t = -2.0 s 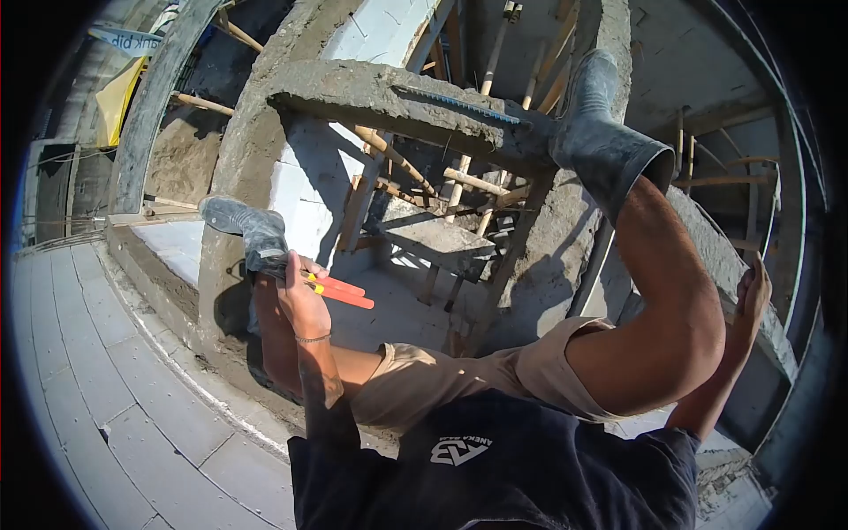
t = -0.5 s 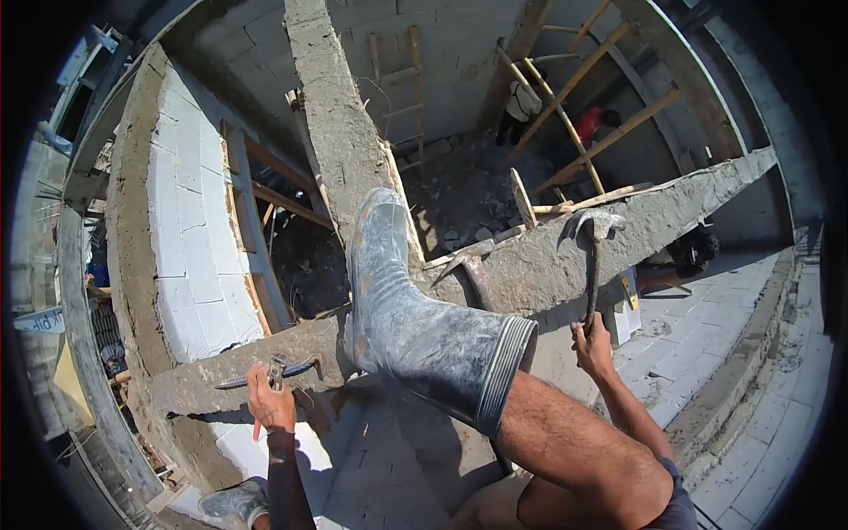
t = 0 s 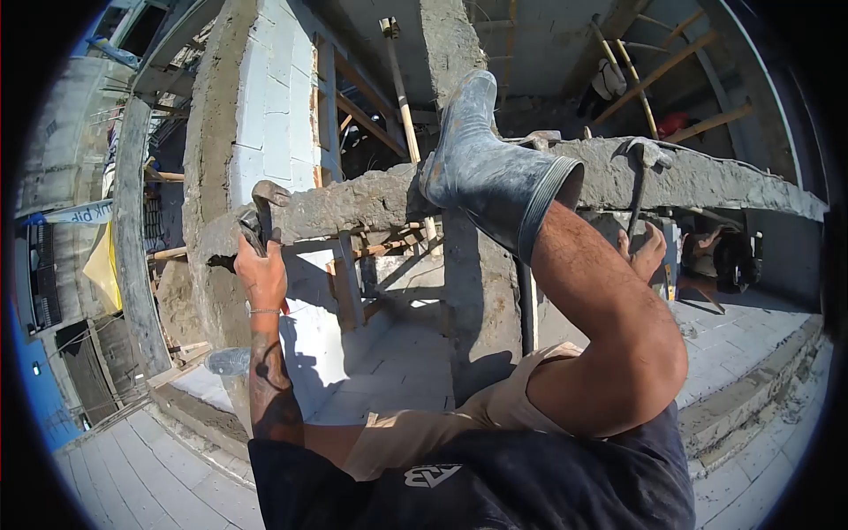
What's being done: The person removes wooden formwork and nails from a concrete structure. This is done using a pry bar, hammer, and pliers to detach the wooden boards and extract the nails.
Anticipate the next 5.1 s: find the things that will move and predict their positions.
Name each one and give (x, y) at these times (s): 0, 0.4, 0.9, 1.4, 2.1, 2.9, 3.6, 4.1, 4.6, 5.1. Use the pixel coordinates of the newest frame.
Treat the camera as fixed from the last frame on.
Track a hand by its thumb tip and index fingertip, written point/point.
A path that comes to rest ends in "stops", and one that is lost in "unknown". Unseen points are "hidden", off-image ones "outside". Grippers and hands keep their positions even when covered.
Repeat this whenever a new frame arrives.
red-handled pliers: (262, 252) (251, 299) (282, 328) (238, 272) (299, 86) outside (399, 141) (423, 150) (417, 154) (396, 184)
blue hooked pry bar: (262, 225) (236, 271) (263, 292) (227, 226) (286, 35) outside (412, 132) (430, 155) (423, 160) (432, 176)
left hand: (273, 235)/(254, 233) (257, 267)/(249, 268) (270, 280)/(270, 288) (230, 213)/(239, 207) (304, 3)/(299, 40) unknown
right hand: (624, 236)/(641, 229) (544, 417)/(552, 399) (522, 441)/(518, 428) (663, 484)/(666, 489) (660, 471)/(662, 474) (668, 498)/(673, 499) (676, 527)/(682, 526) (676, 527)/(681, 524) (672, 523)/(680, 522) (698, 332)/(704, 309)

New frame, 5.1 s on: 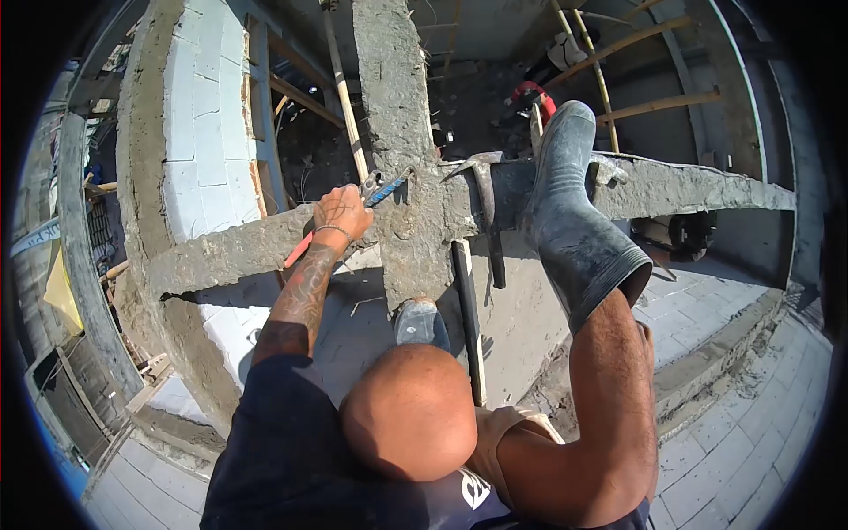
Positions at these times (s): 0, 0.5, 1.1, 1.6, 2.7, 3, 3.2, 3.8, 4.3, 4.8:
red-handled pliers: (331, 217) (334, 222) (309, 205) (278, 282) (292, 261) (294, 266) (294, 273) (297, 282) (328, 387) (392, 414)
blue hooked pry bar: (368, 203) (371, 209) (328, 206) (261, 255) (274, 234) (277, 235) (277, 245) (275, 256) (297, 355) (357, 387)
claw hammer with pale head: (599, 179) (593, 197) (589, 207) (601, 203) (589, 221) (586, 224) (590, 224) (632, 153) (417, 46) (389, 329)
left hand: (365, 212)/(350, 204) (366, 218)/(351, 204) (339, 214)/(320, 188) (272, 253)/(259, 265) (295, 233)/(287, 239) (288, 223)/(283, 237) (290, 235)/(285, 252) (282, 251)/(280, 270) (296, 345)/(310, 361) (370, 373)/(377, 382)
right hand: (638, 351)/(646, 329) (586, 208)/(598, 205) (584, 209)/(595, 210) (611, 271)/(617, 273) (600, 329)/(603, 332) (618, 334)/(619, 338) (631, 315)/(632, 318) (653, 181)/(655, 180) (409, 48)/(398, 41) (354, 323)/(357, 324)

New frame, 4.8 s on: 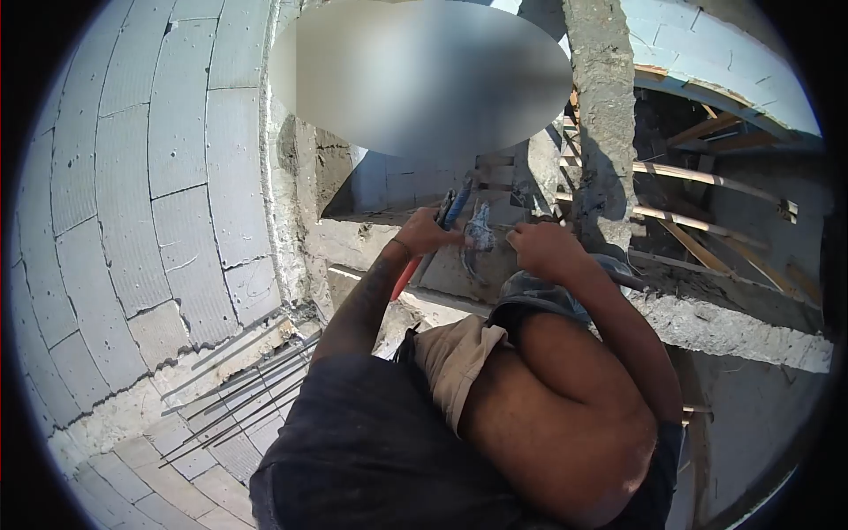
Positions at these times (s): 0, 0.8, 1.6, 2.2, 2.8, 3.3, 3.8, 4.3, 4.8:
red-handled pliers: (421, 252) (429, 235) (350, 261) (450, 263) (692, 272) (669, 469) (677, 452) (715, 314) (720, 308)
blue hooked pry bar: (450, 216) (453, 226) (382, 253) (500, 278) (718, 328) (687, 483) (686, 462) (516, 506) (585, 517)
claw hammer with pale head: (496, 233) (459, 262) (424, 276) hidden hidden hidden hidden hidden hidden
left hand: (469, 243)/(452, 234) (465, 248)/(445, 241) (387, 259)/(373, 254) outside/(629, 499) (699, 338)/(701, 328) (669, 497)/(668, 491) (679, 494)/(681, 472) (727, 354)/(734, 330) (737, 339)/(746, 319)
right hand: (524, 249)/(520, 243) (498, 264)/(496, 263) (551, 259)/(552, 232) (657, 424)/(668, 417) (640, 402)/(664, 384) (659, 476)/(667, 467) (656, 466)/(657, 462) (511, 494)/(503, 488) (586, 515)/(582, 512)

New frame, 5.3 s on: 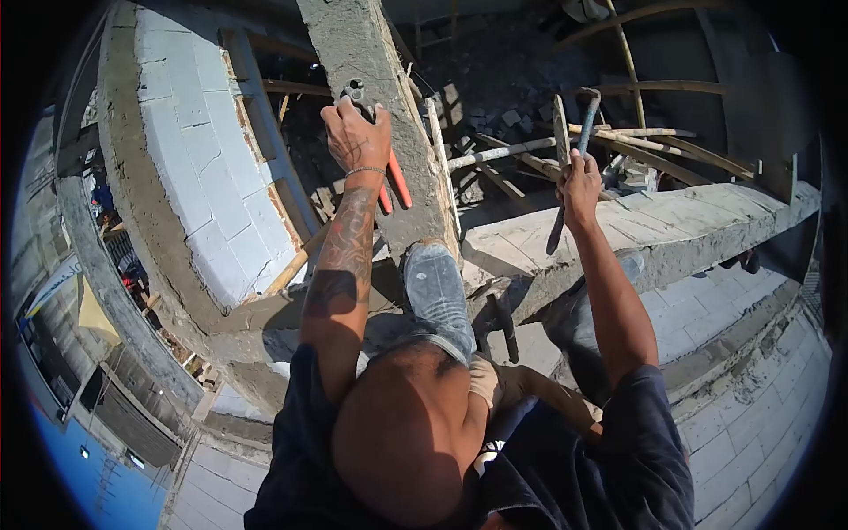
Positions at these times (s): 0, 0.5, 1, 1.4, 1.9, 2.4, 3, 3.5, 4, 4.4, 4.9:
blue hooked pry bar: (576, 162) (532, 167) (591, 205) (589, 205) (594, 207) (590, 210) (584, 212) (575, 215) (550, 230) (540, 235) (543, 231)
left hand: (383, 108)/(348, 100) (501, 158)/(505, 123) (514, 252)/(525, 247) (516, 253)/(520, 251) (517, 253)/(519, 254) (513, 249)/(520, 247) (512, 244)/(515, 245) (509, 248)/(511, 247) (508, 249)/(509, 247) (507, 254)/(510, 250) (508, 248)/(510, 243)
right hand: (575, 151)/(571, 160) (529, 154)/(529, 157) (602, 182)/(596, 185) (597, 187)/(593, 192) (615, 177)/(598, 189) (608, 182)/(595, 193) (603, 182)/(594, 196) (589, 193)/(580, 202) (567, 203)/(559, 212) (557, 201)/(551, 203) (548, 204)/(544, 215)

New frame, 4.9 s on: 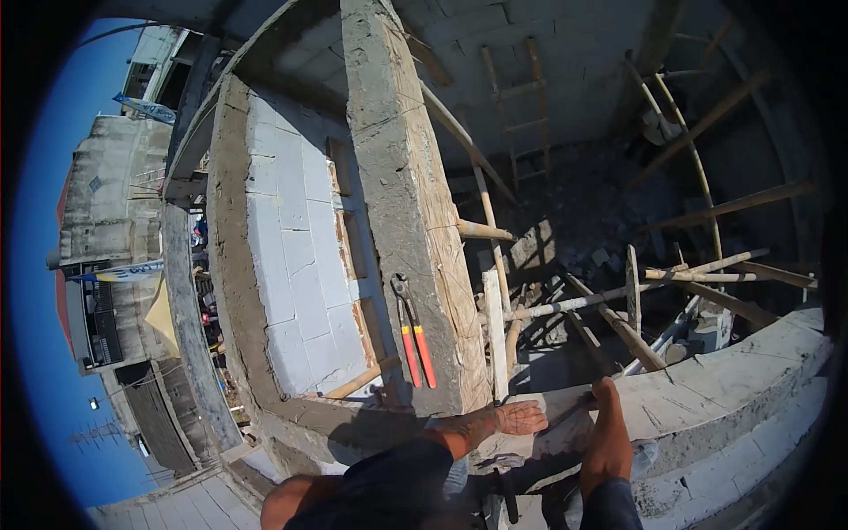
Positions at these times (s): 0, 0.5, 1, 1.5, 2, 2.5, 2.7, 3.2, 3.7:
blue hooked pry bar: (583, 403) (582, 364) (606, 379) (601, 400) (497, 378) (664, 403) (642, 396) (733, 385) (665, 434)
left hand: (533, 423)/(536, 420) (567, 402)/(563, 411) (579, 410)/(569, 411) (592, 413)/(584, 401) (517, 373)/(520, 392) (527, 434)/(529, 428) (538, 416)/(534, 410) (538, 429)/(540, 414) (676, 410)/(667, 434)
right hand: (592, 377)/(588, 387) (585, 351)/(589, 352) (625, 331)/(621, 339) (630, 366)/(624, 373) (482, 332)/(484, 331) (710, 369)/(703, 372) (684, 363)/(682, 364) (774, 364)/(771, 366) (663, 440)/(678, 424)

